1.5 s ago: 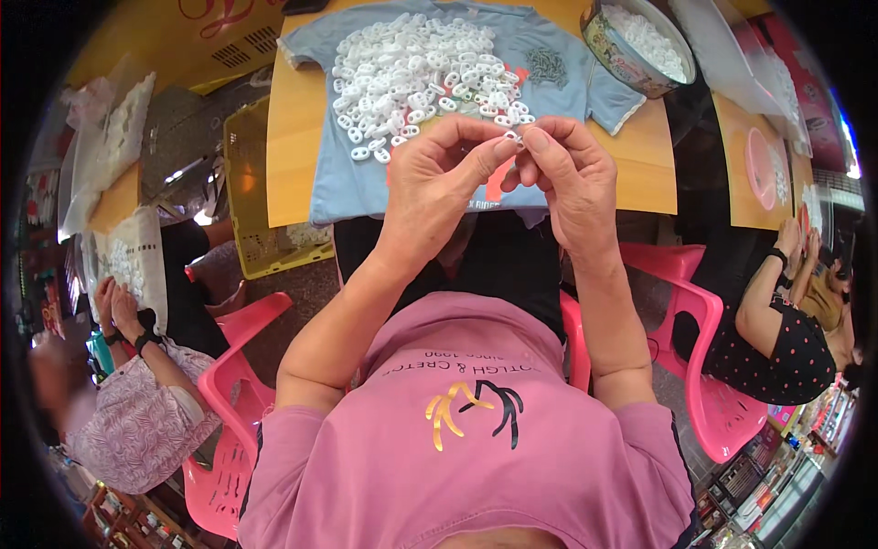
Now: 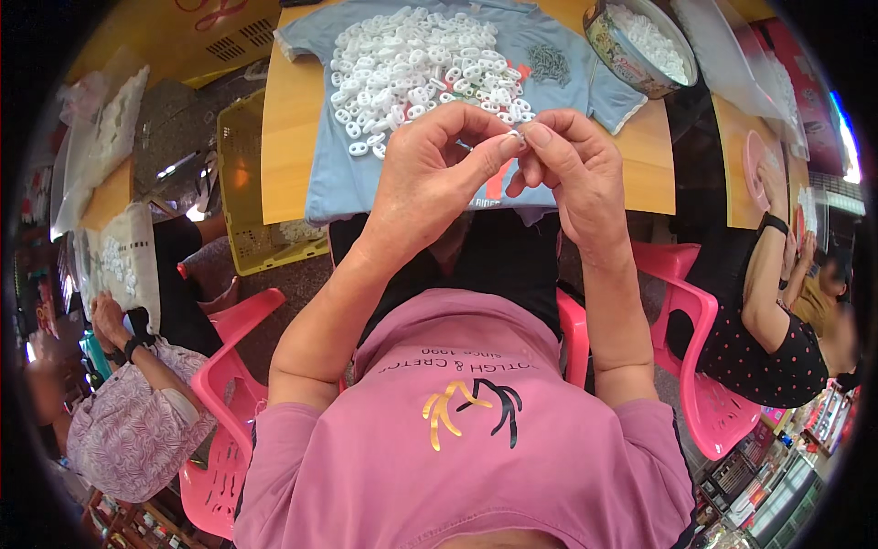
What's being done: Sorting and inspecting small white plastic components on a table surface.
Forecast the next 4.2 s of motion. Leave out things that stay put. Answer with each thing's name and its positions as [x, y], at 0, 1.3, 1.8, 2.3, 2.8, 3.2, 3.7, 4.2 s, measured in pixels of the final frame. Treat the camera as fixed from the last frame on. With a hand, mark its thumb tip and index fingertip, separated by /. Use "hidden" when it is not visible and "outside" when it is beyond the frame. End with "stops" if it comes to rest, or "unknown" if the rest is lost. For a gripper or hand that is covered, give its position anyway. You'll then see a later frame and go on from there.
small white plastic insert: [514, 135] [499, 144] [496, 191] [466, 214] [474, 201] [453, 177] [455, 162] [470, 142]
left hand: [514, 141]/[506, 140] [496, 145]/[497, 148] [491, 197]/[488, 196] [462, 217]/[462, 215] [471, 205]/[469, 205] [452, 183]/[452, 182] [453, 164]/[454, 165] [470, 146]/[470, 148]
right hand: [543, 128]/[526, 125] [522, 158]/[521, 143] [514, 200]/[519, 193] [489, 224]/[490, 214] [486, 207]/[491, 204] [511, 150]/[507, 136] [511, 138]/[513, 128] [512, 128]/[497, 122]

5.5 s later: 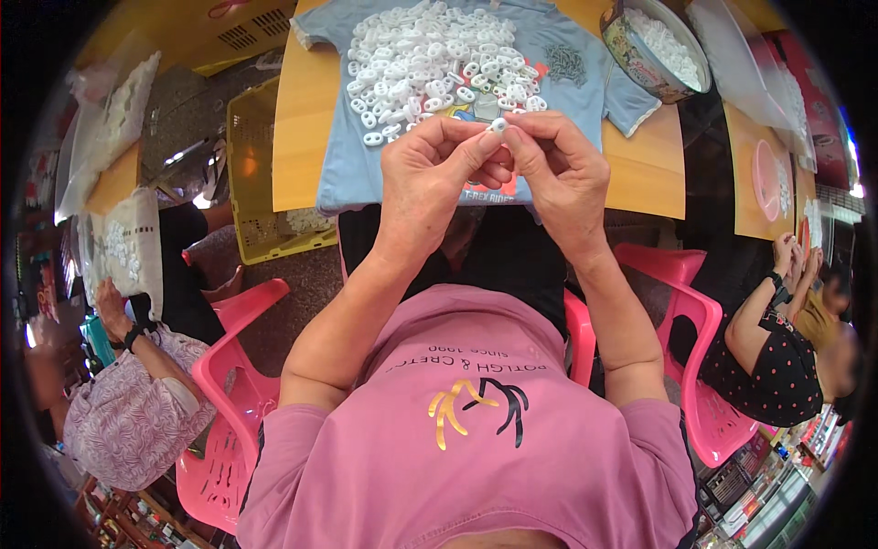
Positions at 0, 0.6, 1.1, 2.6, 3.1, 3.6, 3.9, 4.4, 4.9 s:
small white plastic insert: [494, 130] [467, 156] [428, 189] hidden hidden hidden hidden hidden hidden
white oval two-hole plastic shell: [498, 125] [475, 150] [435, 182] hidden hidden hidden hidden hidden hidden
left hand: [492, 132]/[494, 134] [470, 158]/[488, 131] [430, 202]/[469, 175] [250, 203]/[231, 181] [427, 139]/[433, 110] [476, 96]/[484, 87] [479, 84]/[485, 79] [473, 87]/[484, 83] [479, 82]/[479, 75]
right hand: [513, 134]/[509, 117] [492, 151]/[488, 106] [448, 187]/[463, 118] [568, 98]/[569, 93] [567, 129]/[569, 121] [575, 130]/[574, 123] [582, 129]/[580, 121] [578, 130]/[575, 123] [561, 136]/[560, 129]

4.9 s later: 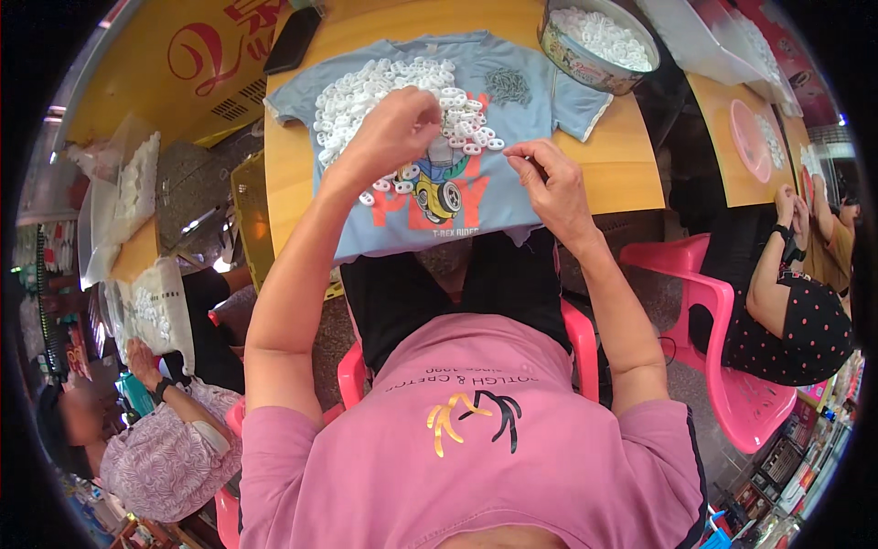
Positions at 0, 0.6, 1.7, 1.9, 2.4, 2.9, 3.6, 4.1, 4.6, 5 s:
small white plastic insert: hidden [446, 120] [468, 135] [469, 140] [473, 155] [467, 157] [467, 161] stops
left hand: [432, 128]/[430, 121] [437, 123]/[440, 111] [462, 142]/[466, 138] [461, 147]/[467, 145] [469, 154]/[470, 154] [461, 158]/[472, 149] [463, 164]/[464, 164] [469, 172]/[464, 165] [468, 173]/[463, 175] [467, 173]/[459, 169]
right hand: [517, 159]/[514, 153] [514, 146]/[508, 138] [492, 131]/[491, 125] [496, 131]/[490, 128] [501, 131]/[489, 130] [498, 145]/[492, 143] [495, 140]/[486, 140] [482, 146]/[476, 148] stops

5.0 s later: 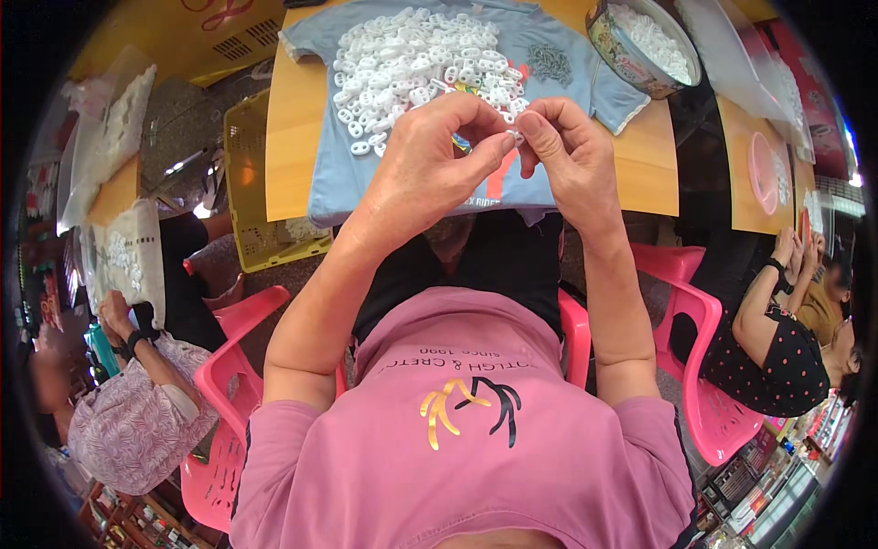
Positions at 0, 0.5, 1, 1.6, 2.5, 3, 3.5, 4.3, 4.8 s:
small white plastic insert: [513, 135] [510, 132] [505, 126] [496, 131] [488, 192] [469, 198] [455, 200] [410, 148] [436, 134]
white oval two-hole plastic shell: hidden hidden hidden hidden [436, 130] [436, 130] [436, 130] [446, 125] [460, 121]
left hand: [508, 140]/[496, 134] [507, 138]/[495, 135] [503, 127]/[504, 127] [486, 130]/[488, 134] [482, 193]/[481, 193] [464, 201]/[464, 200] [450, 202]/[450, 203] [408, 151]/[411, 152] [434, 134]/[433, 136]
right hand: [526, 117]/[519, 122] [517, 123]/[514, 127] [520, 117]/[512, 120] [519, 133]/[509, 128] [503, 194]/[507, 187] [481, 206]/[486, 204] [468, 204]/[466, 201] [455, 128]/[446, 116] [472, 127]/[461, 113]

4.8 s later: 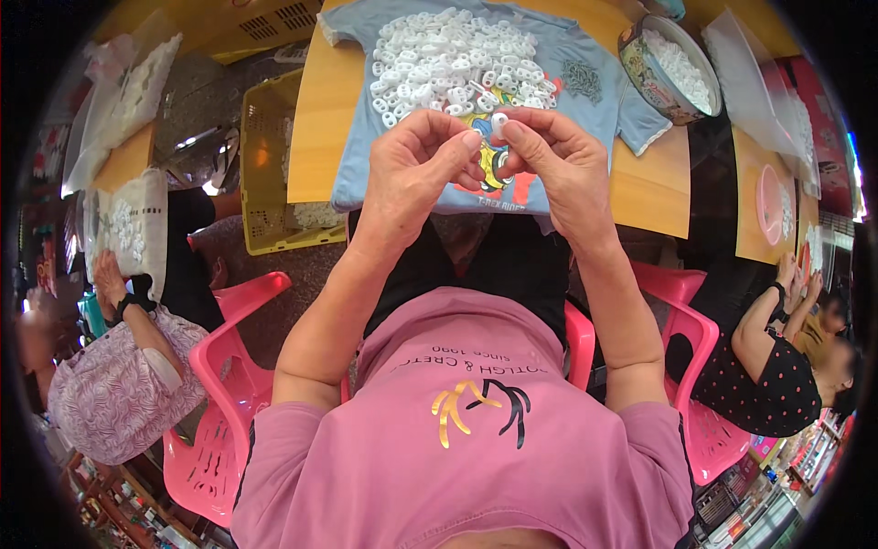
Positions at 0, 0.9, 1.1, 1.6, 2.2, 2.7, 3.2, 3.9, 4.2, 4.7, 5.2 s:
small white plastic insert: [476, 133] [495, 131] [485, 159] [434, 235] [299, 225] hidden hidden hidden hidden hidden hidden
white oval two-hole plastic shell: [499, 124] [498, 127] [488, 153] [436, 231] [299, 222] hidden hidden hidden hidden hidden hidden
small white plastic insert: hidden hidden hidden hidden hidden hidden hidden hidden hidden [527, 105] [528, 137]
left hand: [475, 133]/[472, 135] [489, 139]/[485, 136] [479, 164]/[488, 144] [438, 245]/[464, 223] [313, 225]/[316, 211] [320, 161]/[319, 146] [473, 117]/[487, 97] [490, 90]/[496, 86] [510, 103]/[512, 100] [527, 104]/[519, 101] [533, 135]/[537, 139]
right hand: [511, 131]/[500, 116] [512, 135]/[501, 119] [505, 160]/[500, 114] [453, 235]/[449, 153] [489, 163]/[479, 148] [529, 146]/[522, 134] [528, 154]/[523, 142] [528, 155]/[520, 144] [527, 153]/[521, 143] [550, 133]/[545, 116] [539, 149]/[540, 128]

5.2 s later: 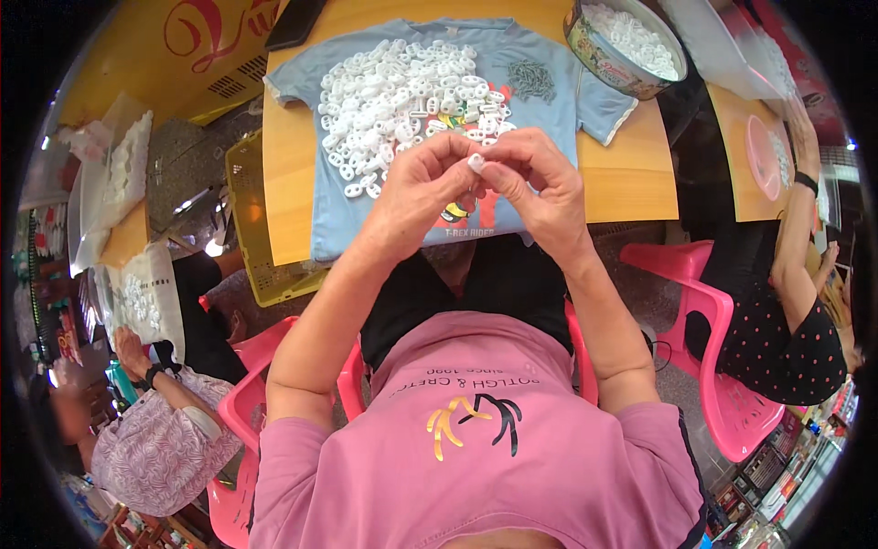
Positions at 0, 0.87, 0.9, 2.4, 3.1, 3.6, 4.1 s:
small white plastic insert: [476, 162] [473, 183] stops
left hand: [479, 159]/[487, 161] [466, 184]/[468, 180] [464, 183]/[465, 180] [458, 187]/[460, 185] stops
right hand: [490, 171]/[486, 150] [525, 152]/[526, 145] [538, 137]/[539, 130] [549, 121]/[549, 113] [538, 119]/[544, 113] [556, 118]/[560, 111] [541, 123]/[545, 116]

